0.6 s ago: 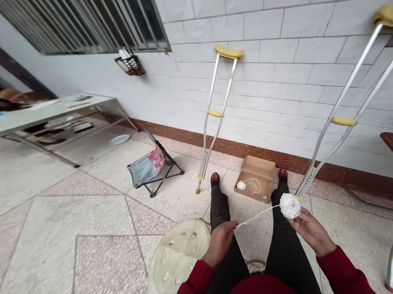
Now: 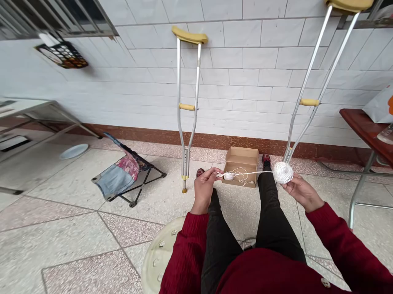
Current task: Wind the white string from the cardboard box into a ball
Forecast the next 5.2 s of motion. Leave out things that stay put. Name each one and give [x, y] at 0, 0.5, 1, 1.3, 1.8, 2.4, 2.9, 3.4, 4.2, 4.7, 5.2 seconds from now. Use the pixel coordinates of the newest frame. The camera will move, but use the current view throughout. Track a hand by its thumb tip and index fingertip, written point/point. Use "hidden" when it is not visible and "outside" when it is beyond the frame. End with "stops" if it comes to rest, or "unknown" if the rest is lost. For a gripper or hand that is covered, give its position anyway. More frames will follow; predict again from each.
large ball of white string: [283, 172] [278, 138] [327, 104] [267, 148] [258, 164] [249, 204] [260, 182] [261, 191] [260, 190] [257, 222] [251, 200]
left hand: [218, 173]/[221, 173] [243, 159]/[244, 152] [242, 180]/[246, 183] [243, 184]/[241, 174] [251, 181]/[251, 189] [240, 185]/[243, 189] [254, 216]/[256, 225] [258, 219]/[259, 231] [254, 228]/[252, 242] [248, 217]/[249, 227] [245, 220]/[246, 227]
right hand: [283, 178]/[283, 171] [280, 142]/[276, 135] [315, 116]/[315, 107] [270, 154]/[267, 146] [261, 166]/[255, 160] [256, 207]/[246, 199] [264, 187]/[262, 181] [263, 195]/[262, 189] [262, 196]/[262, 190] [259, 227]/[255, 211] [253, 206]/[251, 198]

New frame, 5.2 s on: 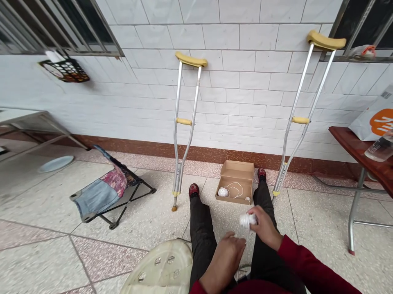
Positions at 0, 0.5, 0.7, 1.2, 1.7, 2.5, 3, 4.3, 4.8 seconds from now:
large ball of white string: [247, 220] [255, 224] [253, 212] [250, 231] [252, 211] [248, 256] [251, 222] [254, 209] [252, 237]
left hand: [241, 244]/[242, 253] [247, 238]/[245, 252] [246, 241]/[248, 253] [239, 235]/[241, 242] [248, 247]/[245, 259] [243, 234]/[245, 243] [245, 238]/[245, 247] [254, 252]/[251, 264] [243, 236]/[243, 248]
right hand: [250, 227]/[248, 219] [256, 231]/[256, 221] [255, 218]/[258, 211] [256, 234]/[250, 225] [256, 218]/[255, 211] [255, 257]/[251, 244] [258, 226]/[253, 218] [257, 215]/[254, 201] [254, 251]/[248, 237]

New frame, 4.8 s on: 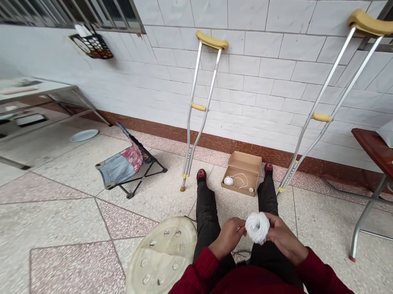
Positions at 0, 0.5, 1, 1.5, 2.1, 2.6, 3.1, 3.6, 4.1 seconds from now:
large ball of white string: [257, 227] [263, 207] [253, 248] [267, 214] [253, 251] [257, 210] [256, 245] [254, 222] [260, 199]
left hand: [248, 225]/[246, 235] [258, 254]/[253, 263] [251, 229]/[248, 240] [258, 259]/[255, 272] [251, 229]/[249, 240] [250, 236]/[246, 247] [248, 223]/[245, 233] [246, 229]/[242, 240] [252, 238]/[248, 249]
right hand: [257, 240]/[253, 227] [265, 208]/[266, 204] [262, 251]/[254, 237] [269, 217]/[270, 211] [260, 257]/[255, 244] [263, 218]/[257, 209] [259, 252]/[253, 240] [261, 226]/[253, 218] [263, 206]/[261, 198]

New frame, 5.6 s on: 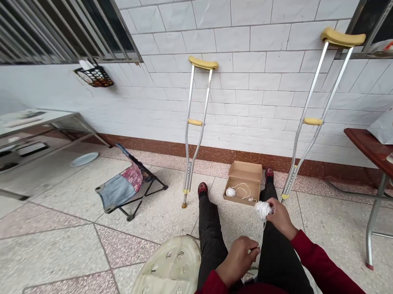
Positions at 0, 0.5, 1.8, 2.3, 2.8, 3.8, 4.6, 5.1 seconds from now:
large ball of white string: [263, 210] [261, 229] [252, 249] [254, 226] [258, 248] [266, 218] [262, 234] [257, 246]
left hand: [259, 251]/[255, 263] [256, 236]/[254, 251] [242, 219]/[242, 226] [253, 241]/[250, 252] [244, 224]/[246, 234] [258, 236]/[256, 252] [253, 229]/[251, 244] [251, 228]/[248, 241]
right hand: [269, 219]/[265, 209] [262, 236]/[262, 226] [257, 257]/[251, 237] [260, 229]/[256, 217] [259, 257]/[254, 236] [266, 223]/[264, 210] [266, 244]/[259, 225] [263, 253]/[259, 238]

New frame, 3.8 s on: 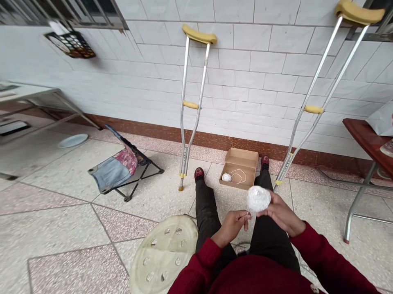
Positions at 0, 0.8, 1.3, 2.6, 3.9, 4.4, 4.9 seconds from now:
large ball of white string: [259, 200] [254, 214] [249, 225] [258, 184] [261, 193] [256, 223] [248, 222]
left hand: [250, 216]/[248, 230] [245, 210]/[243, 223] [244, 209]/[240, 221] [256, 232]/[254, 243] [253, 219]/[252, 233] [247, 211]/[246, 222] [246, 212]/[242, 224]
right hand: [258, 205]/[257, 193] [257, 223]/[252, 206] [254, 231]/[251, 218] [259, 194]/[259, 183] [263, 199]/[259, 189] [263, 233]/[252, 210] [253, 227]/[247, 210]

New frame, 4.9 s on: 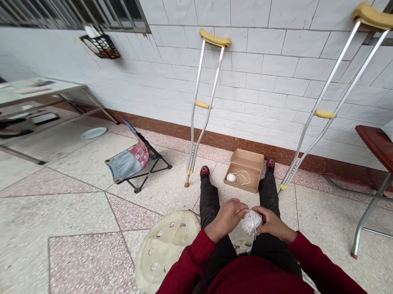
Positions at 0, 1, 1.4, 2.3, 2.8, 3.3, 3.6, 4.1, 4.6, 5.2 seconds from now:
large ball of white string: [251, 222] [263, 205] [252, 216] [267, 180] [281, 164] [260, 178] [273, 171] [261, 181] [258, 194] [279, 180]
left hand: [250, 211]/[246, 223] [252, 212]/[252, 224] [246, 210]/[243, 220] [250, 215]/[252, 227] [227, 206]/[229, 202] [262, 194]/[264, 198] [242, 218]/[243, 224] [256, 192]/[253, 178] [252, 199]/[250, 181] [237, 187]/[242, 186]
right hand: [257, 228]/[251, 210] [267, 210]/[261, 195] [257, 224]/[252, 209] [272, 180]/[269, 174] [284, 168]/[282, 159] [264, 182]/[264, 175] [275, 173]/[275, 170] [262, 186]/[265, 179] [263, 201]/[259, 188] [279, 183]/[282, 178]

